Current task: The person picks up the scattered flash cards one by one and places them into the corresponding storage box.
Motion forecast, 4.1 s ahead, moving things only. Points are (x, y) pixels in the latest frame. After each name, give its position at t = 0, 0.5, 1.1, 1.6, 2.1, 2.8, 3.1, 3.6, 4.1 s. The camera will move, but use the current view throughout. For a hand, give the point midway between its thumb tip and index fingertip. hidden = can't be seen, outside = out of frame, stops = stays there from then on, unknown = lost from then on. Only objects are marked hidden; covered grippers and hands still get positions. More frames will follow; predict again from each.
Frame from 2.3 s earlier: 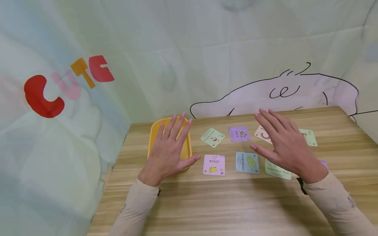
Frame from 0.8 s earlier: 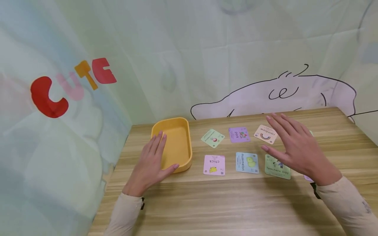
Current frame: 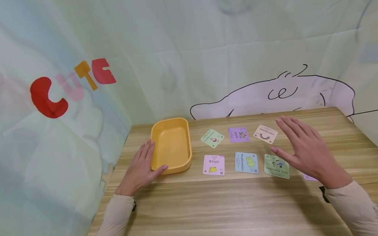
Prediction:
right hand: (266, 135) (269, 137) (275, 139) (280, 140) (286, 143) (290, 152) (292, 155) (296, 161) (298, 167)

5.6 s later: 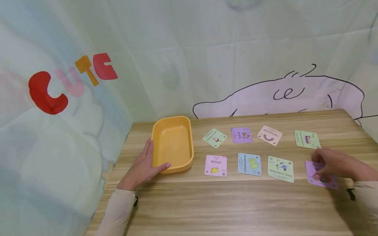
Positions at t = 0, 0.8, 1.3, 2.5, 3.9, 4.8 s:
purple flash card with colorful picture: (321, 175) (322, 175) (320, 174) (313, 164) (291, 151) (287, 150)
right hand: (305, 168) (306, 168) (305, 166) (300, 157) (280, 147) (276, 146)

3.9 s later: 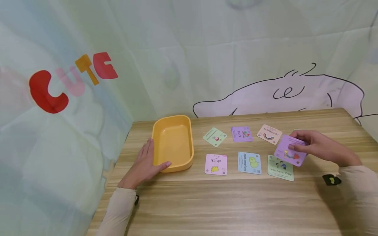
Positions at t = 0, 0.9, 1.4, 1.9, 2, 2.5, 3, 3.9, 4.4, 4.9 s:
purple flash card with colorful picture: (291, 150) (287, 149) (283, 147) (276, 145) (274, 144) (266, 142) (257, 142) (244, 137) (237, 134) (227, 133)
right hand: (280, 146) (276, 145) (272, 144) (265, 141) (263, 141) (255, 139) (248, 139) (234, 135) (228, 131) (218, 131)

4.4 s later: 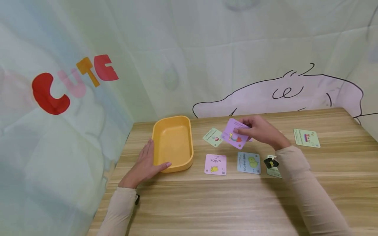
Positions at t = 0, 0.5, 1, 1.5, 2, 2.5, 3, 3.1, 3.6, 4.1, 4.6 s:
purple flash card with colorful picture: (236, 134) (227, 133) (219, 134) (210, 134) (203, 135) (198, 136) (194, 137) (194, 137) (191, 138) (187, 139) (184, 139)
right hand: (227, 131) (218, 131) (210, 132) (202, 132) (195, 133) (190, 134) (186, 135) (186, 135) (183, 135) (180, 137) (177, 137)

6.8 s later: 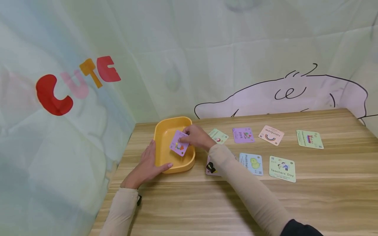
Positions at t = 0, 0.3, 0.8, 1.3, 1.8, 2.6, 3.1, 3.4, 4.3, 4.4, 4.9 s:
purple flash card with colorful picture: (180, 143) (180, 143) (180, 143) (180, 143) (180, 143) (180, 143) (180, 143) (180, 143) (173, 155) stops

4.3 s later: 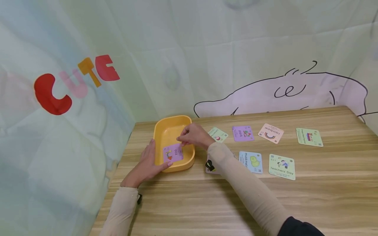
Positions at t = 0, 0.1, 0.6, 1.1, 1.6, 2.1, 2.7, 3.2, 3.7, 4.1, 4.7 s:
right hand: (173, 140) (172, 140) (172, 140) (174, 142) (180, 144) (199, 139) (231, 132) (267, 126) (286, 126) (291, 127) (294, 133)

